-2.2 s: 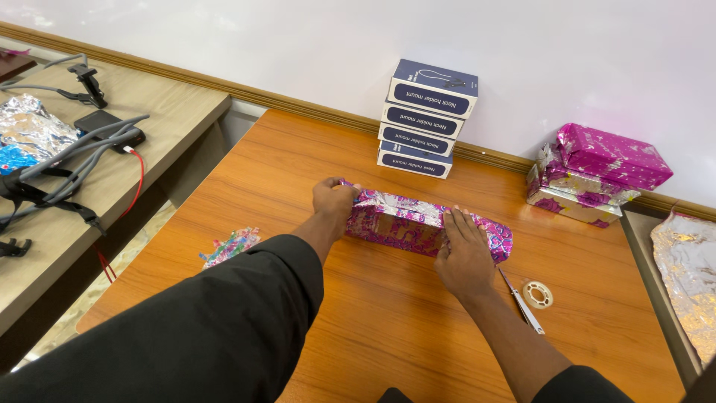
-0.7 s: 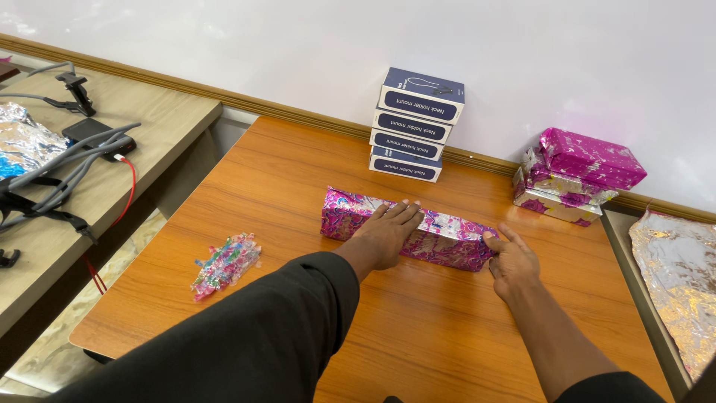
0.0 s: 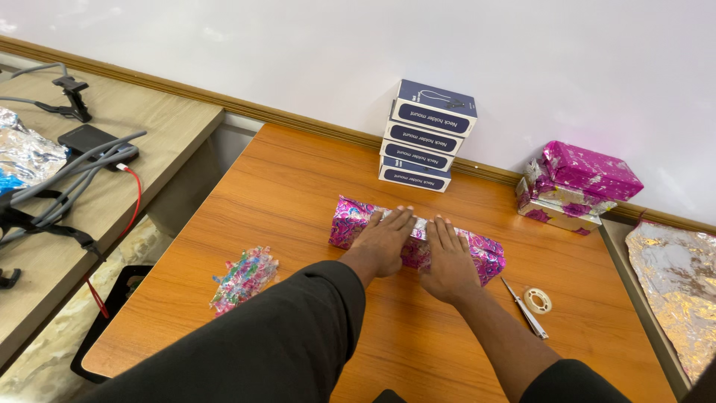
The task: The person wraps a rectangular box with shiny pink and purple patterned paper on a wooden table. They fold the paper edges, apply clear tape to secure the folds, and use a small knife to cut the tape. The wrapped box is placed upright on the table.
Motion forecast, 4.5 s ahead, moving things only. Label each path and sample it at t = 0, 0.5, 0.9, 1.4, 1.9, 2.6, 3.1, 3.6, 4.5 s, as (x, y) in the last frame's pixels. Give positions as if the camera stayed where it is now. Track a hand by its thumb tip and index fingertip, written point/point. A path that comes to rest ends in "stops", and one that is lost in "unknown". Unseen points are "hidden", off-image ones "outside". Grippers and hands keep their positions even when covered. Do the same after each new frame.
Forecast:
box in pink and purple patterned foil: (417, 241) (413, 239) (430, 220) (451, 231) (443, 224) (441, 224) (429, 223) stops
left hand: (392, 253)/(415, 216) (339, 203)/(331, 198) (316, 188)/(316, 188) (422, 255)/(418, 204) (441, 248)/(428, 202) (439, 238)/(426, 196) (438, 236)/(426, 197) (433, 215)/(432, 162) (442, 205)/(437, 180)
right hand: (426, 270)/(432, 222) (418, 251)/(430, 227) (449, 240)/(460, 207) (445, 260)/(444, 241) (437, 258)/(435, 237) (456, 226)/(474, 199) (449, 219)/(452, 205) (442, 215)/(455, 186) (453, 206)/(456, 204)

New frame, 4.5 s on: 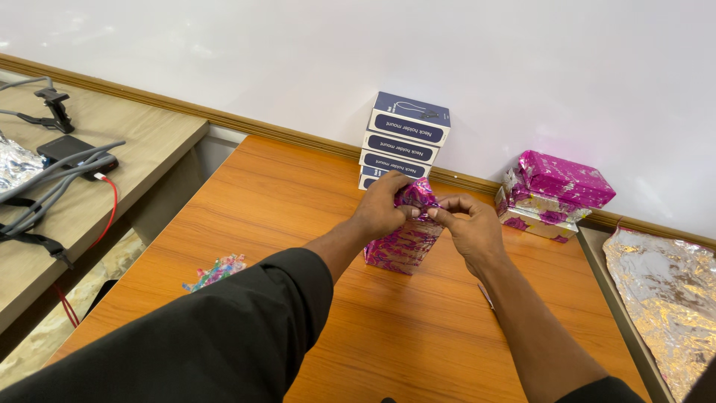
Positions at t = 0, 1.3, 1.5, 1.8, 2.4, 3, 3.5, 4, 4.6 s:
left hand: (419, 214)/(416, 188) (417, 212)/(413, 192) (419, 206)/(413, 195) (412, 206)/(413, 196) (418, 189)/(417, 191) (416, 176)/(415, 193) (421, 185)/(412, 192) (419, 187)/(408, 196) (414, 183)/(408, 190)
right hand: (431, 214)/(435, 212) (429, 214)/(423, 203) (430, 211)/(426, 207) (421, 217)/(423, 203) (428, 198)/(430, 210) (426, 196)/(422, 205) (431, 195)/(423, 208) (431, 197)/(423, 208) (428, 202)/(430, 184)

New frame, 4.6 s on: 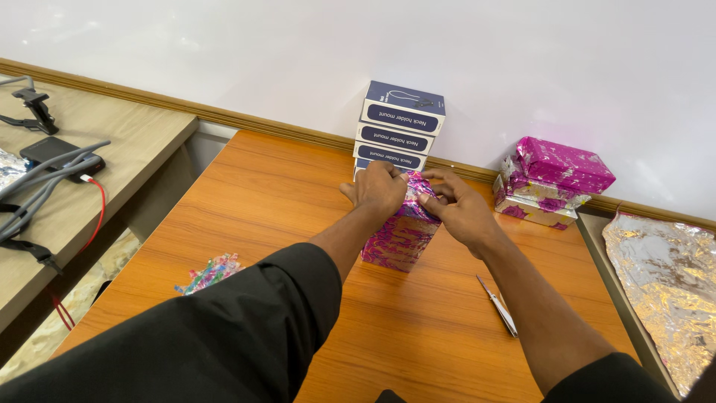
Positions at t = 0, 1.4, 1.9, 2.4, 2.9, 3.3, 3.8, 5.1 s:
left hand: (407, 179)/(401, 186) (407, 196)/(403, 197) (402, 202)/(398, 199) (408, 202)/(397, 199) (403, 203)/(392, 205) (388, 195)/(380, 200) (398, 195)/(394, 195) (407, 224)/(409, 207)
right hand: (421, 197)/(423, 179) (418, 203)/(424, 207) (416, 200)/(427, 211) (418, 205)/(430, 205) (421, 203)/(424, 204) (419, 201)/(421, 206) stops

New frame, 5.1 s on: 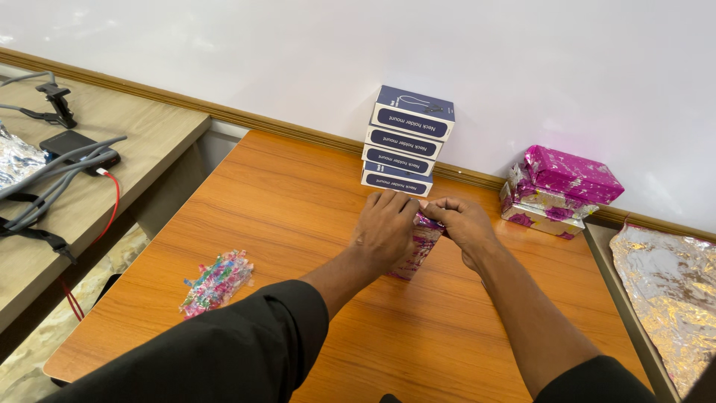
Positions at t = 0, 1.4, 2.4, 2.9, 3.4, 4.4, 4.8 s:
left hand: (412, 227)/(414, 210) (416, 207)/(411, 207) (411, 205)/(413, 200) (411, 200)/(411, 202) (404, 202)/(409, 198) (416, 204)/(407, 199) (412, 197)/(402, 197)

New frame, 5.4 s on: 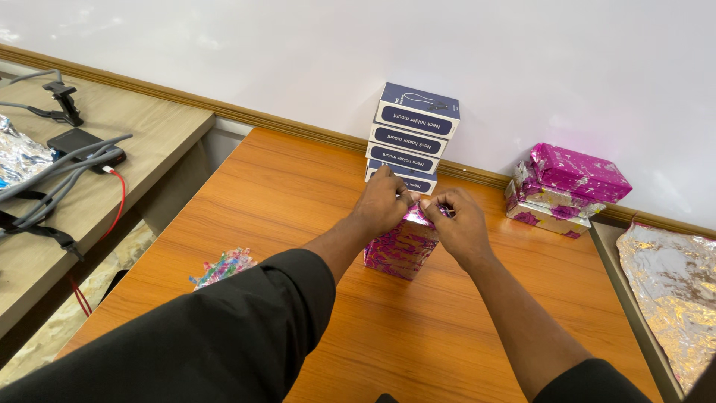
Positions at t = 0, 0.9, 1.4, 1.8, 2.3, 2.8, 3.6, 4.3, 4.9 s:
box in pink and purple patterned foil: (403, 242) (405, 242) (396, 229) (395, 234) (396, 235) (403, 233) (410, 225) (407, 224) (401, 230)
small roll of clear tape: hidden hidden (521, 301) (521, 301) (521, 301) (521, 301) (521, 301) (525, 301) (431, 212)
left hand: (419, 196)/(404, 198) (412, 199)/(409, 197) (406, 193)/(392, 194) (408, 194)/(401, 205) (399, 196)/(411, 190) (394, 206)/(410, 197) (392, 210)/(411, 193) (391, 212)/(409, 193) (402, 202)/(409, 196)
right hand: (423, 205)/(428, 210) (450, 202)/(454, 200) (409, 214)/(420, 201) (401, 219)/(416, 191) (410, 215)/(416, 193) (421, 218)/(434, 202) (517, 320)/(532, 298) (528, 308)/(527, 303) (443, 208)/(438, 204)

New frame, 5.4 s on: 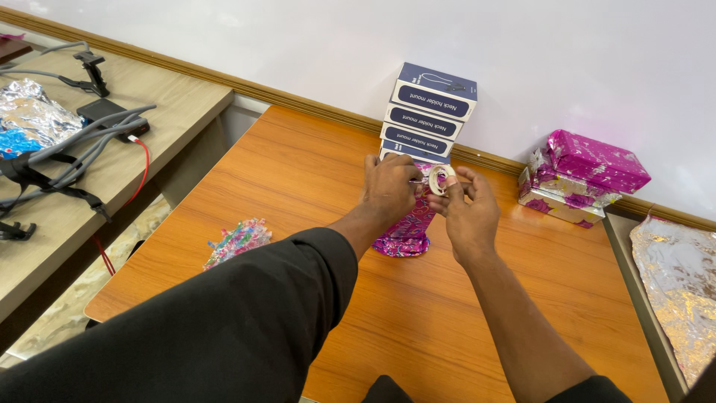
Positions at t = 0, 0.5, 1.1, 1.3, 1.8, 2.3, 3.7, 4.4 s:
small roll of clear tape: (442, 180) (441, 176) (440, 178) (439, 180) (435, 172) (438, 176) (442, 224) (428, 224)
left hand: (417, 185)/(419, 181) (417, 189)/(421, 184) (416, 192)/(422, 184) (418, 191)/(421, 186) (420, 191)/(425, 190) (417, 192)/(421, 192) (417, 183)/(424, 186) (428, 195)/(422, 186)
right hand: (453, 179)/(453, 171) (444, 180)/(441, 159) (439, 180)/(437, 160) (436, 179)/(434, 161) (432, 156)/(424, 149) (442, 158)/(429, 156) (443, 200)/(426, 202) (432, 208)/(416, 215)

